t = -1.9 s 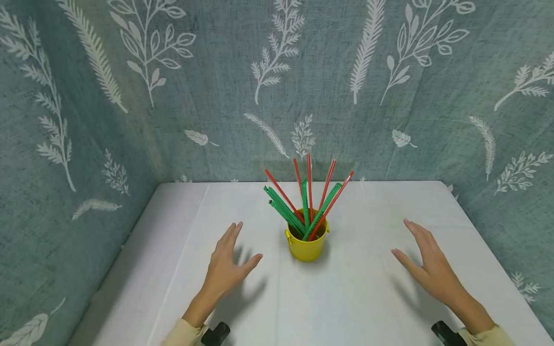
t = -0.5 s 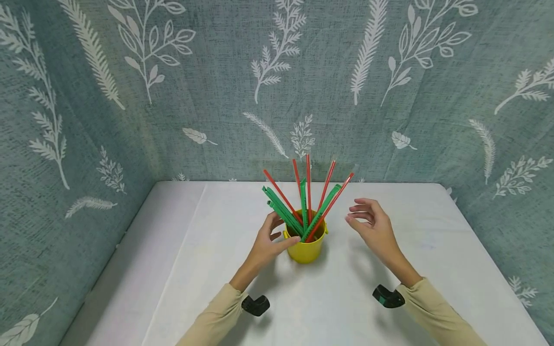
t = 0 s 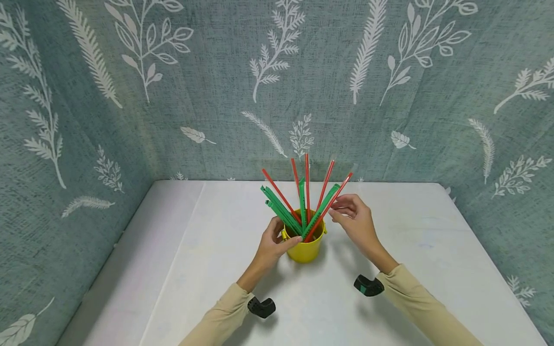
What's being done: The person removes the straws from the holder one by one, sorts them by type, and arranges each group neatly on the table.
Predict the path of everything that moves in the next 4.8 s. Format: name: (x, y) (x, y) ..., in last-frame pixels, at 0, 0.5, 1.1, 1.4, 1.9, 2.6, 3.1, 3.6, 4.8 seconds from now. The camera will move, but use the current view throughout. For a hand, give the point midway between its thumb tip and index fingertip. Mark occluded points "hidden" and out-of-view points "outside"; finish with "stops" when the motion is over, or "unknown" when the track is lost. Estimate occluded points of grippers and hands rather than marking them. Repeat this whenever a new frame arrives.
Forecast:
red wrapped straw: (329, 208) (328, 208) (335, 196) (341, 190) (346, 187) (355, 190) (352, 199) (350, 210) (342, 224)
right hand: (326, 204) (321, 204) (329, 190) (336, 183) (344, 174) (351, 174) (347, 182) (343, 189) (332, 201)

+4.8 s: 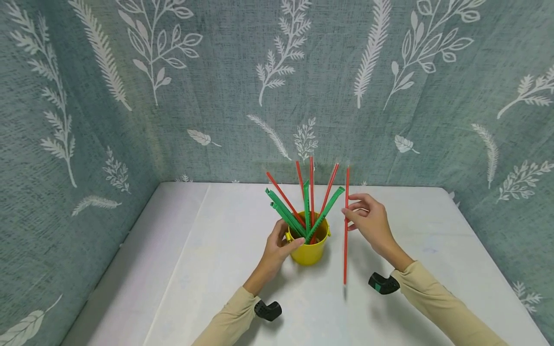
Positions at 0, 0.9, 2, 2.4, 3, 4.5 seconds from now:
red wrapped straw: (346, 226) (341, 233) (338, 237) (337, 241) stops
right hand: (337, 203) (331, 210) (328, 214) (326, 217) (324, 220) (330, 213)

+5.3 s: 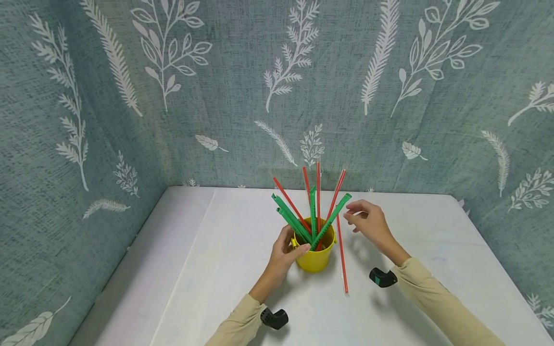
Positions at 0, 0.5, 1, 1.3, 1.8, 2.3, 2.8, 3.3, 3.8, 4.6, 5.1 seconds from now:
red wrapped straw: (332, 206) (332, 206) (332, 206) (332, 206) (332, 206) (332, 209) (331, 208) (334, 205) (339, 203) (347, 199) (357, 191)
right hand: (337, 210) (335, 208) (332, 207) (329, 207) (326, 205) (325, 203) (325, 200) (329, 197) (334, 194) (344, 187) (356, 179)

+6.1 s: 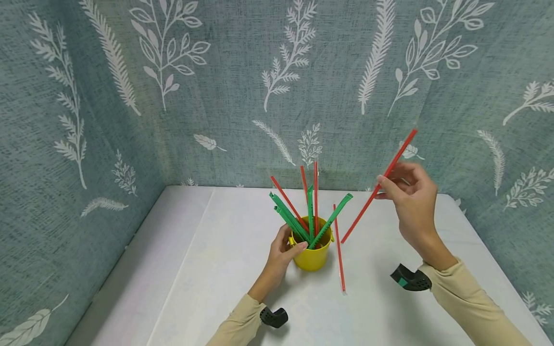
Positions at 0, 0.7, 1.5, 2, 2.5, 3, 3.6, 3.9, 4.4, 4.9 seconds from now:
red wrapped straw: (379, 185) (375, 197) (367, 213) (362, 221) (359, 229) (357, 233) (354, 242) (352, 245) (350, 247) (349, 249)
right hand: (376, 174) (371, 181) (360, 192) (355, 197) (353, 205) (348, 208) (345, 217) (341, 220) (339, 223) (338, 225)

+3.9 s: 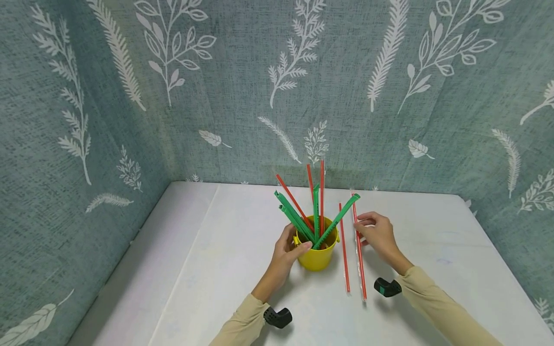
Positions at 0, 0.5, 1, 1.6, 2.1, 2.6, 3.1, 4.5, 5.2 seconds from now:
right hand: (347, 220) (345, 223) (344, 225) (343, 225) (345, 221) (342, 214) (337, 207) (315, 200) (318, 198)

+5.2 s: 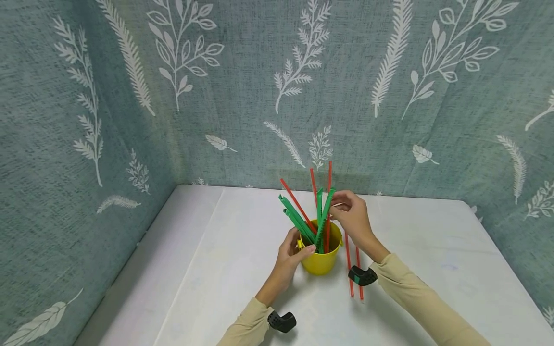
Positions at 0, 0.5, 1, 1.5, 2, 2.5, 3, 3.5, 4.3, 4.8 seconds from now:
red wrapped straw: (329, 207) (340, 202) (348, 196) (359, 189) (378, 181) (384, 188) (387, 197) (387, 208) (385, 221) (382, 230)
right hand: (322, 201) (332, 195) (343, 188) (355, 181) (372, 175) (377, 178) (380, 185) (379, 191) (374, 202) (370, 209)

